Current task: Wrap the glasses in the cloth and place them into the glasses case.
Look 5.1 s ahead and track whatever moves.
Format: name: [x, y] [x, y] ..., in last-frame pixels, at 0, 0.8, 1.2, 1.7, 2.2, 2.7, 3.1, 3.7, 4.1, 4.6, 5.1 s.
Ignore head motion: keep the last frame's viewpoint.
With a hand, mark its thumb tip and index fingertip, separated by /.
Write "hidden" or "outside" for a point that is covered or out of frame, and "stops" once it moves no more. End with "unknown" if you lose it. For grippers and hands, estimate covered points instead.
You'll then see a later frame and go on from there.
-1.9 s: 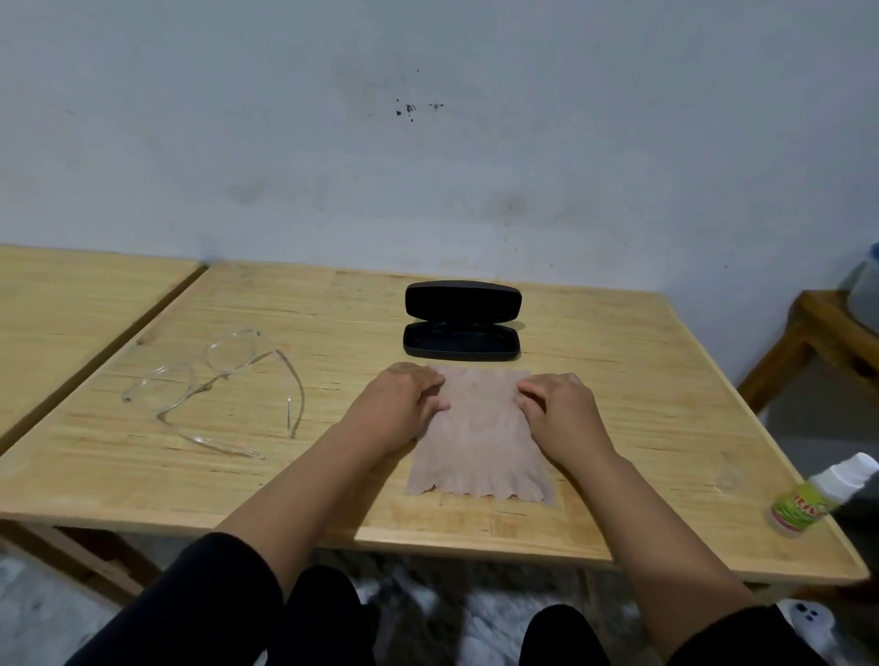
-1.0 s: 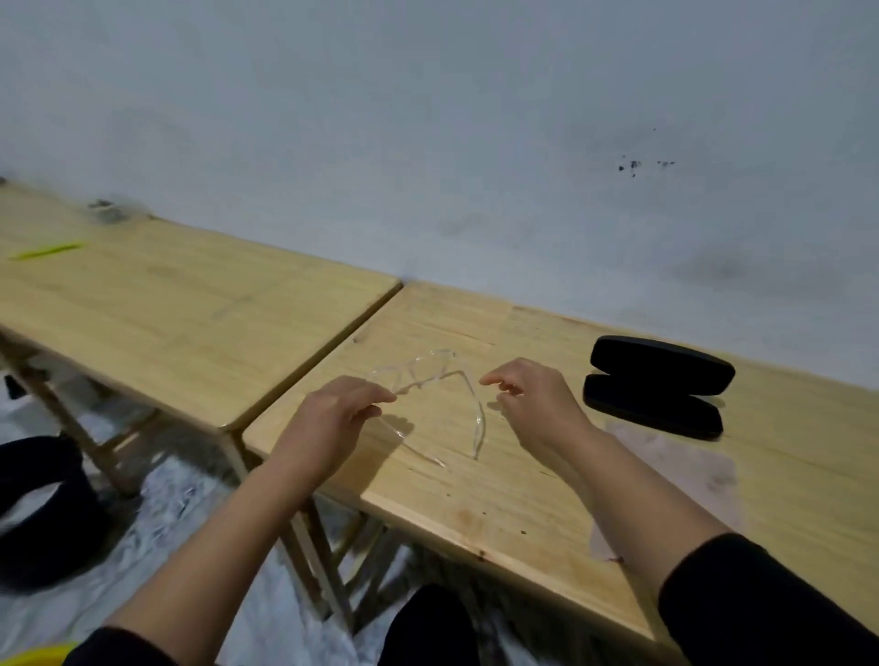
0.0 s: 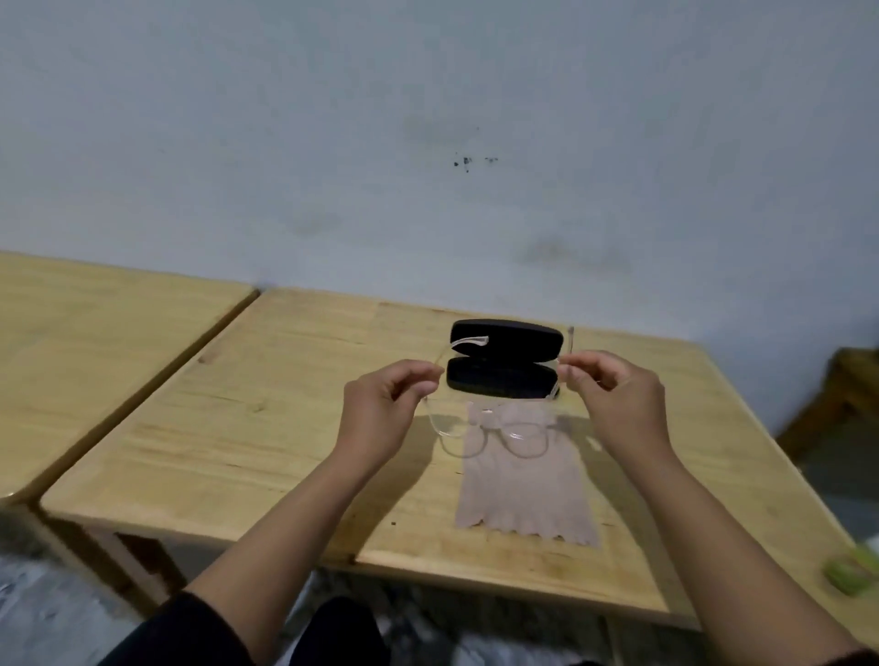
clear-framed glasses: [494, 428] [525, 453] [527, 444] stops
pink cleaning cloth: [523, 474] [523, 474] [523, 474] [527, 476] [528, 448] [526, 443] [525, 441] [525, 445] [527, 438] [529, 448] [537, 453]
left hand: [431, 381]/[442, 370] [470, 417]/[487, 406] [467, 423]/[468, 392] [473, 521]/[476, 498] [476, 436]/[476, 432] [481, 434]/[476, 434] [496, 452]/[490, 453] [484, 403]/[480, 396] [480, 391]/[486, 396] [475, 390]/[490, 404] [492, 440]/[495, 425]
right hand: [561, 366]/[558, 359] [602, 420]/[600, 413] [608, 441]/[615, 413] [576, 533]/[569, 510] [580, 455]/[576, 456] [573, 461]/[572, 454] [561, 470]/[553, 461] [568, 422]/[568, 409] [575, 409]/[574, 414] [586, 404]/[570, 413] [590, 453]/[588, 448]

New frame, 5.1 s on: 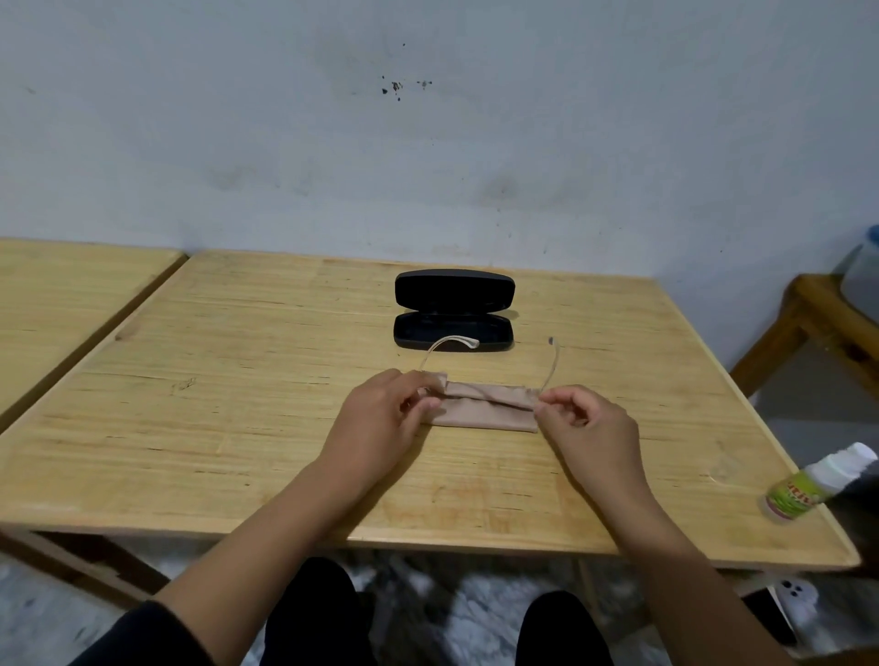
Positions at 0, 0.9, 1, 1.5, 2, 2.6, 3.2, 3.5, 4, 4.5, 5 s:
clear-framed glasses: [483, 393] [483, 393] [483, 393] [483, 393] [477, 397] [474, 399] [479, 403] [476, 401] [467, 320] [457, 309] [454, 315]
pink cleaning cloth: [483, 408] [482, 407] [482, 409] [477, 412] [476, 412] [475, 420] [480, 425] [479, 424] [470, 340] [457, 324] [454, 329]
left hand: [436, 399]/[441, 382] [433, 387]/[433, 392] [426, 399]/[426, 404] [406, 389]/[403, 382] [427, 386]/[415, 371] [415, 372]/[422, 367] [443, 394]/[440, 377] [431, 398]/[434, 385] [422, 318]/[426, 308] [414, 302]/[419, 297] [415, 305]/[419, 302]
right hand: [539, 403]/[537, 398] [533, 393]/[528, 387] [534, 400]/[529, 394] [552, 401]/[552, 386] [540, 385]/[537, 371] [516, 403]/[506, 390] [520, 398]/[518, 380] [515, 405]/[509, 391] [509, 318]/[501, 315] [493, 307]/[486, 306] [488, 309]/[482, 309]

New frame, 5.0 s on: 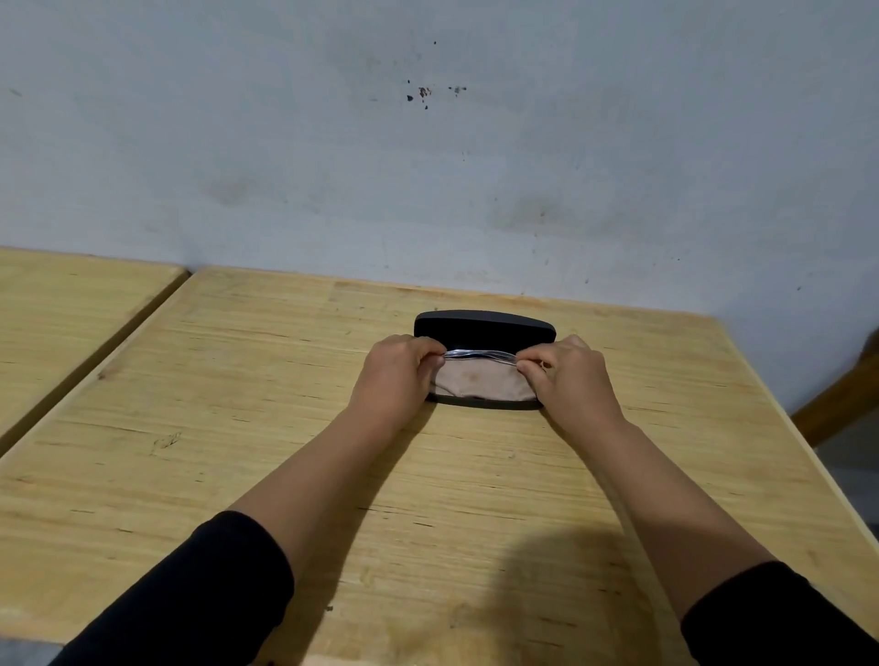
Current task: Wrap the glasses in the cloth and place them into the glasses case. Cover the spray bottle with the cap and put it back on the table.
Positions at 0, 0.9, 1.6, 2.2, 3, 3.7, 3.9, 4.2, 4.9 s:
black glasses case: [483, 358] [481, 360] [479, 370] [478, 373] [484, 312] [480, 295] stops
left hand: [436, 351]/[440, 345] [438, 381]/[403, 340] [434, 395]/[408, 351] [424, 385]/[412, 351] [435, 316]/[426, 293] [439, 300]/[434, 286] [443, 318]/[425, 300] [444, 320]/[424, 300] [749, 392]/[696, 333]
right hand: [522, 359]/[514, 357] [563, 325]/[566, 309] [549, 365]/[542, 345] [543, 395]/[538, 377] [534, 330]/[551, 305] [524, 311]/[540, 283] [514, 332]/[538, 295] [519, 347]/[548, 316] outside

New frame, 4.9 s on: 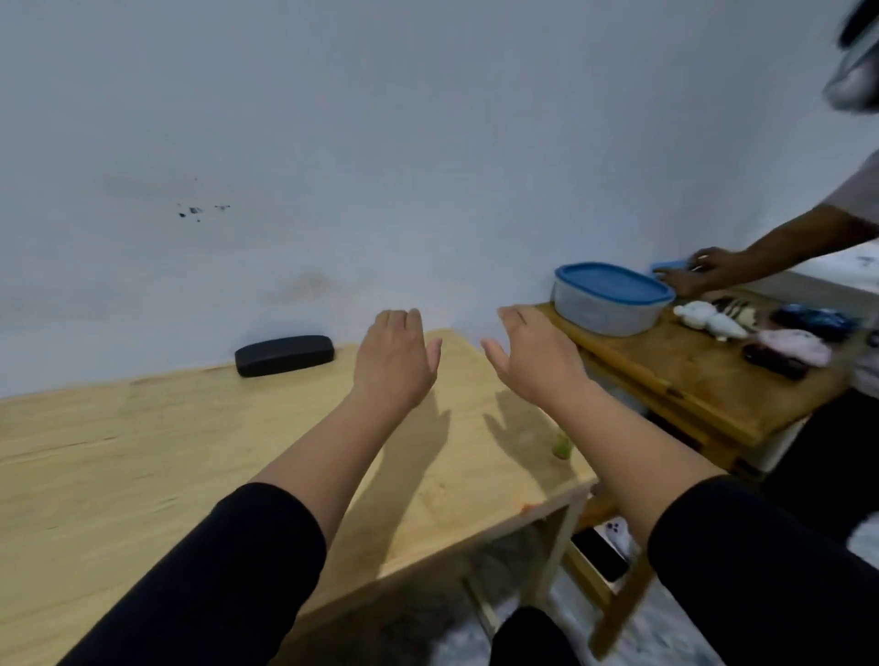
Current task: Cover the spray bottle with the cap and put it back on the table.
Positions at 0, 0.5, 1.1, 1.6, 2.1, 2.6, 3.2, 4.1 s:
small spray bottle with green label: [563, 444] [563, 444] [564, 430] [567, 430] [566, 430] [564, 430] [520, 407] [344, 331]
small clear cap: hidden [531, 444] [532, 439] [581, 383] [578, 400] [575, 401] [529, 376] [343, 307]
left hand: [437, 336]/[410, 318] [514, 440]/[493, 413] [539, 438]/[531, 421] [584, 386]/[582, 366] [536, 438]/[527, 416] [532, 444]/[523, 419] [452, 411]/[445, 406] [319, 391]/[302, 379]
right hand: [485, 334]/[504, 301] [582, 422]/[598, 389] [564, 434]/[578, 399] [565, 433]/[597, 383] [565, 434]/[575, 387] [565, 433]/[570, 393] [518, 408]/[528, 363] [345, 330]/[342, 300]

